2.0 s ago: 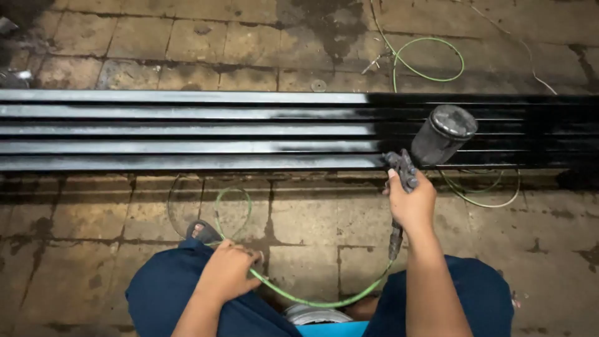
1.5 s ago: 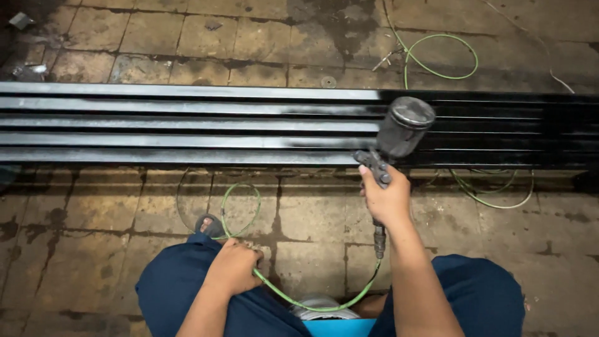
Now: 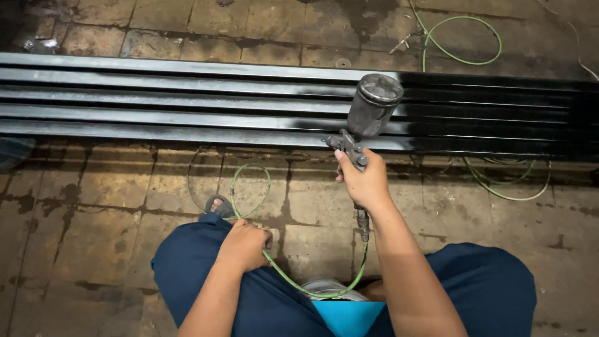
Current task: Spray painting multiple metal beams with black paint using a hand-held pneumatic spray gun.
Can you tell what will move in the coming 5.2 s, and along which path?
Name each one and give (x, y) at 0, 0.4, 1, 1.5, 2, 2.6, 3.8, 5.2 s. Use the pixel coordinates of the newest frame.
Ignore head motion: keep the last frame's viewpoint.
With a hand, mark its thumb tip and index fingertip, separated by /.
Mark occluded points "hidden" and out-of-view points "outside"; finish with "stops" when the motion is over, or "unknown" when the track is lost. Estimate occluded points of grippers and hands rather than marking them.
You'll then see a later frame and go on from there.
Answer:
gray spray gun with paint cup: (358, 135) (392, 141) (436, 147) (478, 147) (444, 142) (385, 129) (389, 126) (465, 134)
green air hose: (291, 283) (297, 280) (305, 276) (317, 268) (308, 275) (299, 280) (300, 278) (306, 265)
left hand: (268, 263)/(263, 249) (272, 261)/(267, 247) (276, 256)/(271, 247) (282, 256)/(275, 248) (287, 263)/(277, 248) (279, 264)/(270, 252) (277, 263)/(270, 250) (276, 244)/(272, 234)
right hand: (338, 154)/(338, 168) (369, 154)/(368, 168) (408, 157)/(406, 167) (443, 153)/(443, 159) (418, 147)/(416, 158) (363, 144)/(364, 153) (366, 139)/(365, 152) (436, 141)/(432, 153)

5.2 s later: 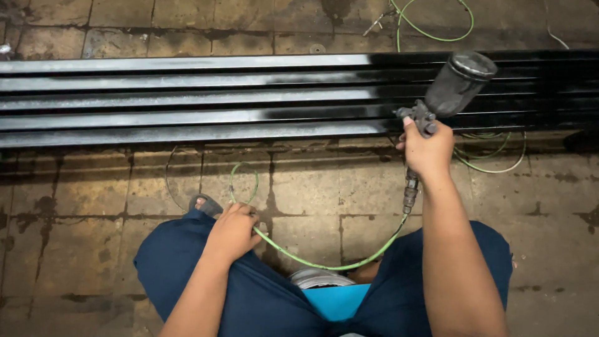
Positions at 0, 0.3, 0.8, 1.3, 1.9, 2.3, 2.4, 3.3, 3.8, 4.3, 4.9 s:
gray spray gun with paint cup: (433, 111) (411, 110) (375, 106) (342, 103) (314, 101) (308, 99) (315, 100) (408, 107) (447, 110) (419, 119) (361, 114)
green air hose: (291, 256) (287, 258) (285, 266) (281, 268) (279, 269) (278, 271) (279, 272) (289, 260) (293, 256) (290, 263) (282, 269)
right hand: (406, 121)/(404, 134) (385, 120)/(383, 136) (355, 123)/(356, 138) (324, 122)/(325, 135) (299, 121)/(300, 134) (293, 114)/(295, 128) (300, 115)/(302, 126) (383, 117)/(382, 126) (417, 119)/(414, 132) (394, 128)/(393, 139) (341, 132)/(343, 143)

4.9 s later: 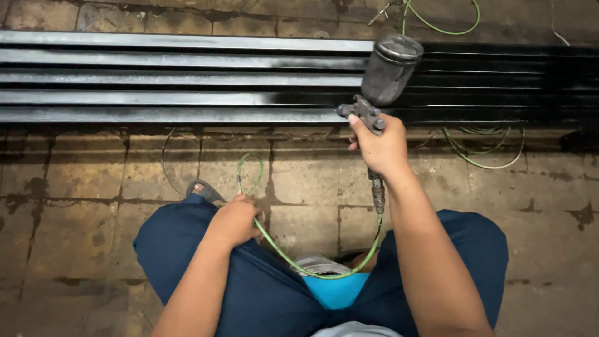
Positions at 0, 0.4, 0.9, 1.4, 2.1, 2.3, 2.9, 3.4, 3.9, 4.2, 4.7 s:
gray spray gun with paint cup: (373, 102) (339, 99) (361, 102) (408, 113) (464, 124) (446, 124) (378, 121) (338, 111) (320, 115) (342, 120) (389, 130)
green air hose: (285, 256) (279, 259) (280, 258) (285, 256) (288, 250) (287, 252) (280, 263) (277, 265) (275, 268) (277, 267) (279, 265)
left hand: (260, 234)/(255, 220) (256, 235)/(252, 224) (255, 237)/(251, 225) (259, 235)/(255, 220) (262, 232)/(257, 219) (262, 233)/(258, 220) (253, 236)/(250, 226) (251, 240)/(248, 226) (248, 240)/(247, 226) (250, 240)/(248, 225) (254, 242)/(249, 225)
right hand: (352, 119)/(353, 131) (319, 119)/(319, 127) (340, 119)/(341, 132) (383, 125)/(382, 137) (430, 129)/(428, 137) (417, 131)/(415, 143) (358, 136)/(358, 149) (318, 132)/(320, 148) (303, 136)/(304, 150) (322, 138)/(323, 152) (366, 146)/(366, 158)

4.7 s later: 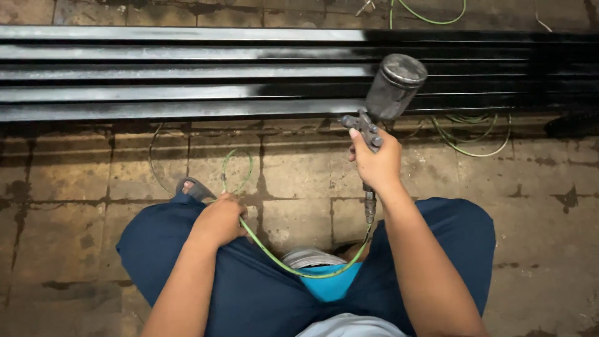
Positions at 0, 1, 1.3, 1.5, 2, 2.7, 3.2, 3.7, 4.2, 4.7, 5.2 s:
gray spray gun with paint cup: (376, 116) (449, 123) (436, 126) (427, 124) (390, 118) (336, 109) (304, 101) (307, 102) (340, 107) (378, 113) (414, 114)
green air hose: (271, 256) (279, 246) (277, 249) (277, 251) (273, 254) (267, 257) (264, 257) (266, 258) (268, 256) (270, 256) (275, 253)
right hand: (354, 133)/(354, 146) (419, 131)/(414, 143) (409, 134)/(406, 146) (401, 133)/(396, 148) (369, 132)/(367, 147) (319, 130)/(319, 140) (290, 126)/(292, 135) (292, 125)/(294, 137) (321, 128)/(323, 136) (356, 126)/(355, 136) (388, 125)/(386, 136)

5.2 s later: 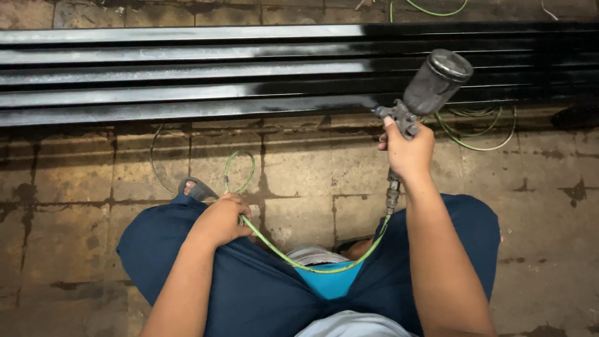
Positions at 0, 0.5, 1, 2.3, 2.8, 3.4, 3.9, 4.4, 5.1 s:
gray spray gun with paint cup: (414, 110) (445, 111) (424, 107) (347, 103) (326, 102) (305, 94) (322, 94) (347, 95) (395, 102)
right hand: (388, 121)/(385, 132) (417, 118)/(412, 128) (400, 116)/(395, 130) (330, 120)/(330, 134) (305, 121)/(308, 136) (288, 112)/(289, 128) (304, 114)/(304, 128) (327, 111)/(329, 122) (371, 114)/(370, 125)

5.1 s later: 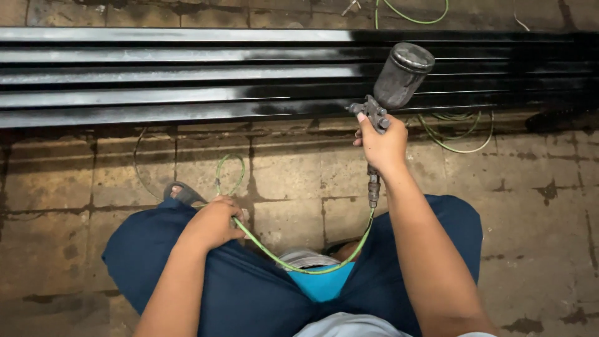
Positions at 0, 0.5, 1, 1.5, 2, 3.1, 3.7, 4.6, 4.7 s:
gray spray gun with paint cup: (385, 106) (412, 107) (414, 108) (389, 105) (367, 101) (321, 94) (292, 92) (313, 101) (321, 102)
right hand: (361, 117)/(360, 128) (387, 116)/(387, 127) (391, 112)/(385, 129) (370, 110)/(366, 128) (350, 108)/(347, 124) (304, 106)/(304, 128) (274, 104)/(278, 125) (298, 112)/(297, 126) (304, 112)/(304, 127)

